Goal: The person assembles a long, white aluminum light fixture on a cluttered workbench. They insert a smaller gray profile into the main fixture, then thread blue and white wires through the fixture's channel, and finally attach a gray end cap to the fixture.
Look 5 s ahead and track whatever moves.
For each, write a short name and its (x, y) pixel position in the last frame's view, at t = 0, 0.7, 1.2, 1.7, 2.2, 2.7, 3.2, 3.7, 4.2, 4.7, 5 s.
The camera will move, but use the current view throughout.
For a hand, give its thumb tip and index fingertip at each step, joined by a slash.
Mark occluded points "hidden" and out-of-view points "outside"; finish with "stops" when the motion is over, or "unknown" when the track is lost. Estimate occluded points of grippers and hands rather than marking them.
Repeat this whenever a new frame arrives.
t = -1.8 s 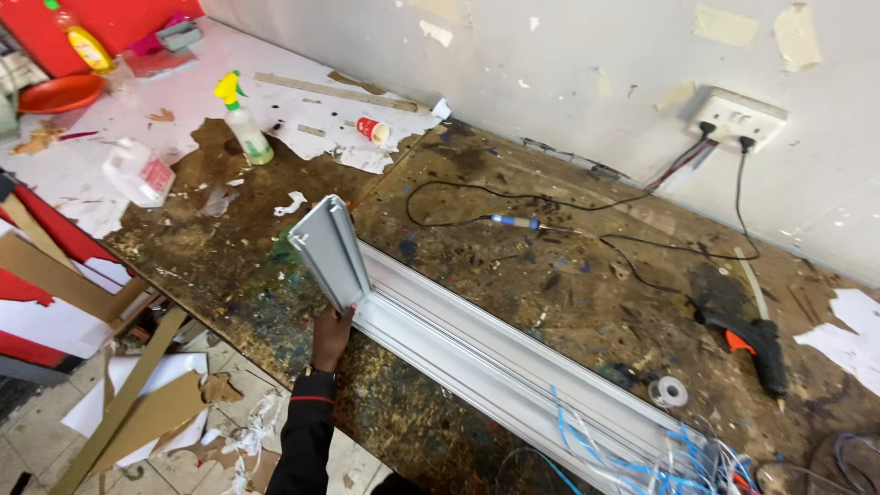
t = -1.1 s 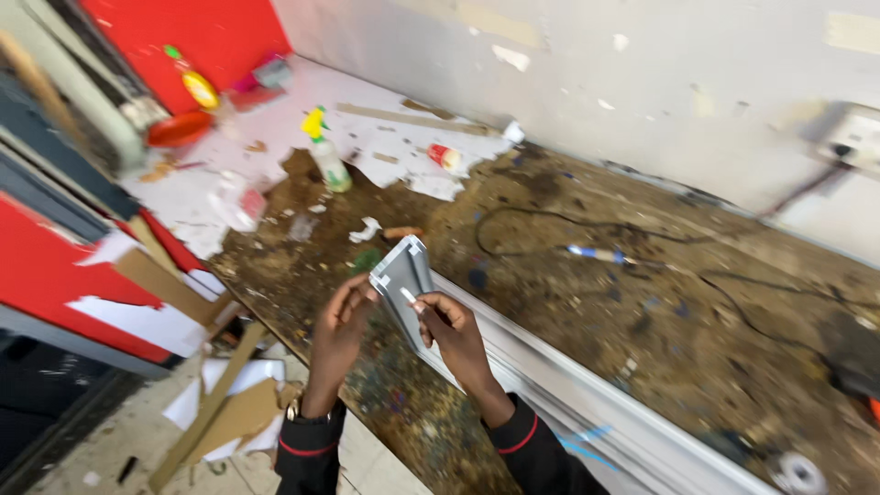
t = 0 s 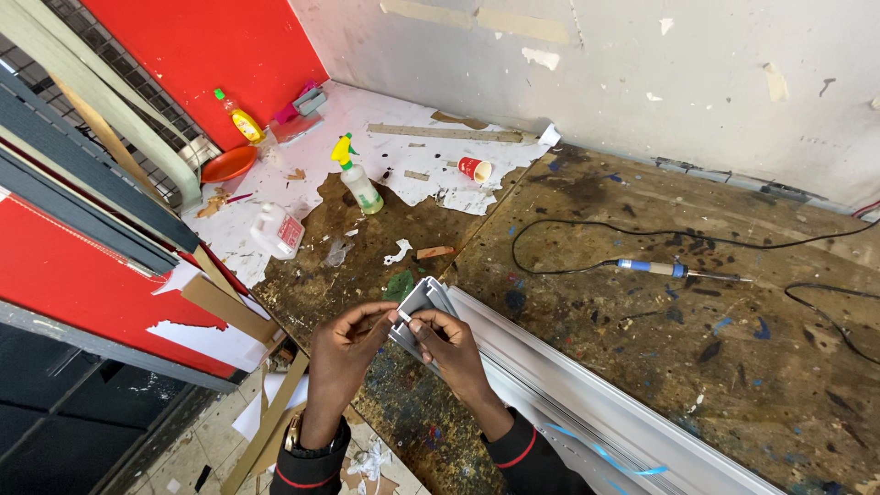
white LED strip with blue backing: (406, 318) (405, 320) (404, 320) (407, 320) (415, 328) (445, 353) (458, 369) (447, 358) stops
right hand: (414, 324)/(407, 331) (413, 324)/(405, 332) (410, 323)/(403, 332) (414, 326)/(412, 330) (426, 337)/(421, 342) (469, 369)/(463, 376) (494, 400)/(488, 407) (472, 384)/(469, 383) (466, 377)/(466, 382) (459, 372)/(459, 378) (460, 370)/(456, 375)

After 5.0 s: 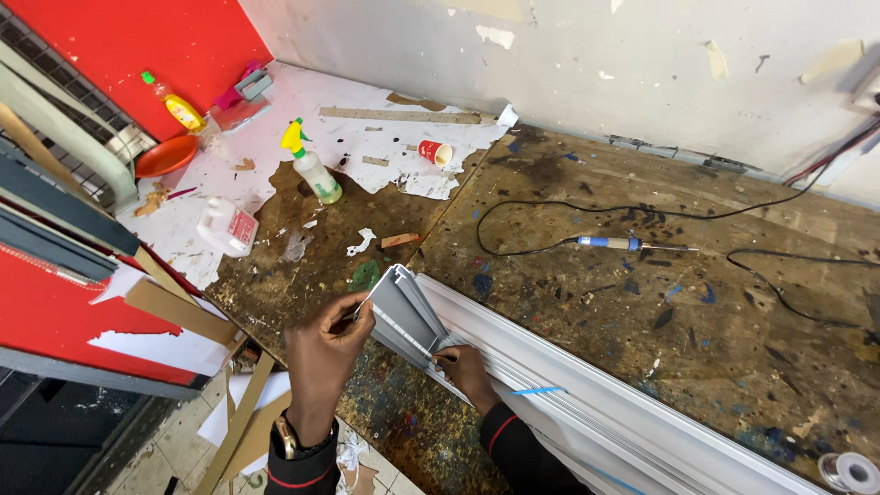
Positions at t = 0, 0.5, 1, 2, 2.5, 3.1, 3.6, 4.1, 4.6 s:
white LED strip with blue backing: (413, 342) (412, 342) (412, 342) (411, 340) (410, 341) (409, 341) (396, 326) stops
left hand: (365, 311)/(363, 292) (367, 311)/(364, 294) (368, 309)/(366, 293) (361, 313)/(363, 295) (357, 318)/(362, 301) (407, 362)/(399, 337) (450, 351)/(384, 317) (448, 343)/(388, 313) (449, 353)/(402, 321)
right hand: (433, 355)/(429, 360) (428, 354)/(427, 362) (427, 355)/(428, 364) (426, 353)/(428, 363) (426, 354)/(428, 361) (425, 351)/(429, 362) (427, 348)/(447, 367) (425, 349)/(445, 369) (425, 350)/(421, 360)

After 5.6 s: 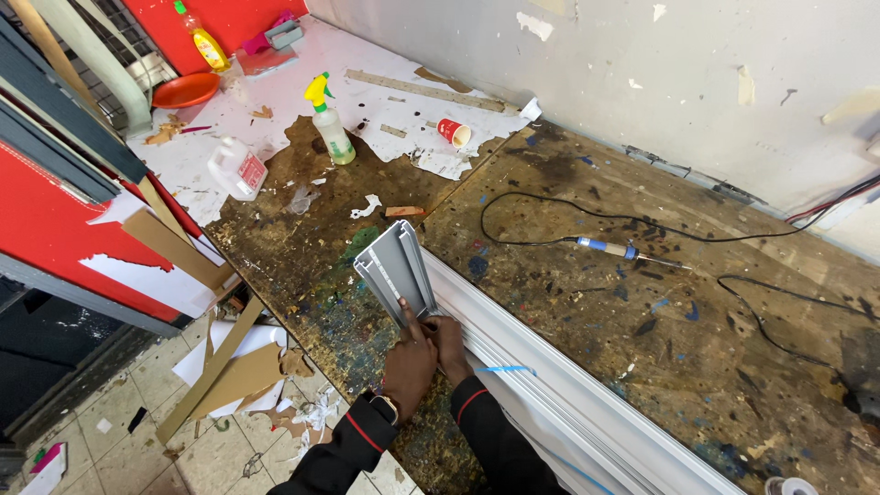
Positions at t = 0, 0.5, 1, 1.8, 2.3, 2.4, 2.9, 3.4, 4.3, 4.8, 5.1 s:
white LED strip with blue backing: (400, 300) (404, 309) (404, 314) (406, 319) (407, 321) (407, 321) (414, 325) (435, 344) (511, 416) (490, 397) (454, 380)
left hand: (430, 341)/(406, 303) (425, 359)/(409, 316) (427, 369)/(413, 321) (425, 369)/(416, 328) (428, 376)/(414, 328) (429, 374)/(417, 328) (421, 373)/(415, 327) (419, 374)/(415, 329) (430, 368)/(415, 324) (426, 373)/(411, 327) (420, 370)/(410, 330)
right hand: (410, 320)/(410, 321) (415, 325)/(415, 334) (414, 324)/(415, 335) (414, 325)/(414, 331) (415, 325)/(414, 328) (416, 325)/(414, 330) (425, 335)/(425, 337) (474, 368)/(470, 371) outside (575, 447)/(577, 435) (495, 417)/(500, 403)

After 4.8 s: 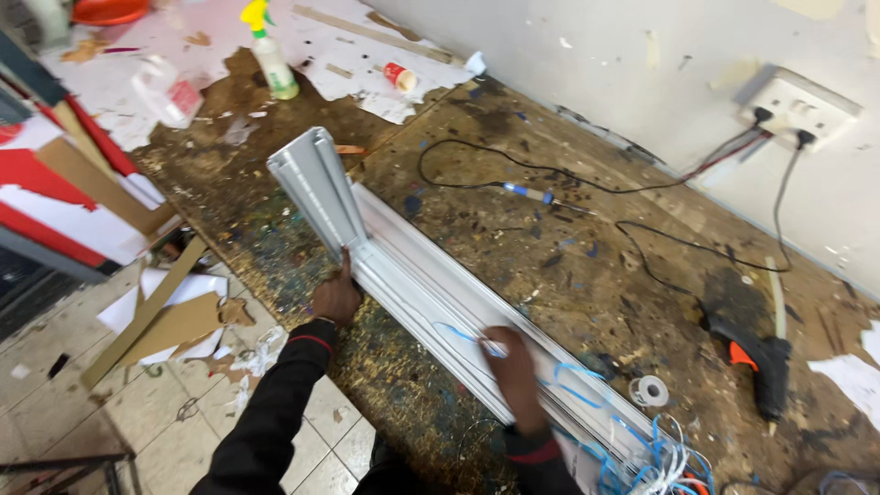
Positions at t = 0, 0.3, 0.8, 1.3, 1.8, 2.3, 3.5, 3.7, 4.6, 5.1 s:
white LED strip with blue backing: (413, 305) (382, 292) stops
right hand: (479, 342)/(483, 333) (415, 320)/(421, 311) (420, 314)/(421, 322) (420, 310)/(418, 318) (416, 316)/(416, 320) stops

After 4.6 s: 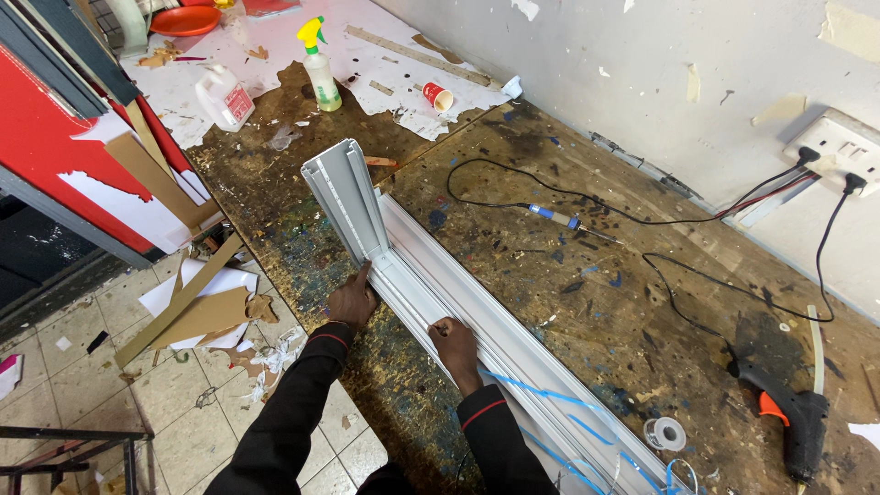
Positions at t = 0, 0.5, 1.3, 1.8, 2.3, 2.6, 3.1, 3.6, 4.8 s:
white LED strip with blue backing: (400, 301) (401, 301) (401, 296) (402, 301) (403, 305) (402, 303) (403, 304) (405, 304) (427, 330)
right hand: (429, 327)/(430, 331) (432, 326)/(430, 331) (426, 322)/(421, 320) (431, 327)/(426, 326) (432, 333)/(429, 329) (432, 332)/(428, 329) (431, 333)/(427, 330) (430, 334)/(427, 331) (473, 374)/(474, 390)

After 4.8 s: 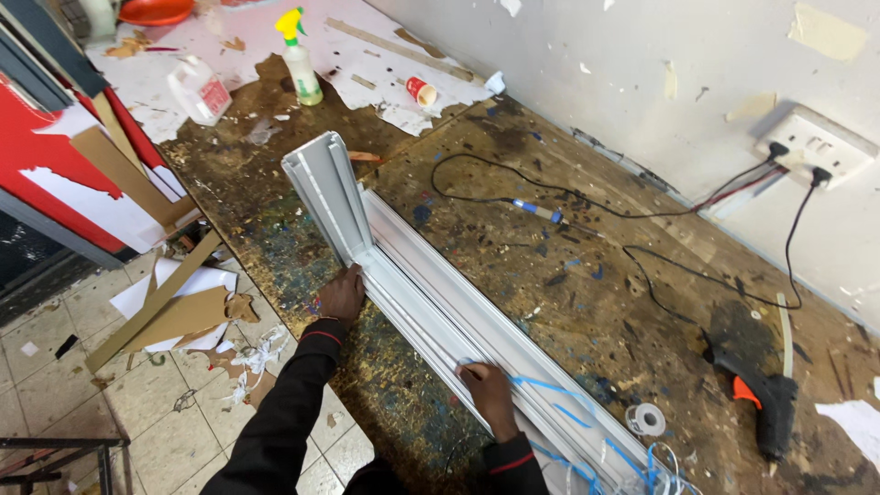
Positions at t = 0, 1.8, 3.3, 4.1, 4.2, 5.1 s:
white LED strip with blue backing: (408, 323) (430, 344) (368, 284) (367, 283) (365, 282) (374, 289)
right hand: (455, 366)/(456, 381) (590, 470)/(599, 443) (381, 293)/(388, 298) (374, 290)/(376, 295) (372, 288)/(372, 293) (386, 296)/(386, 300)

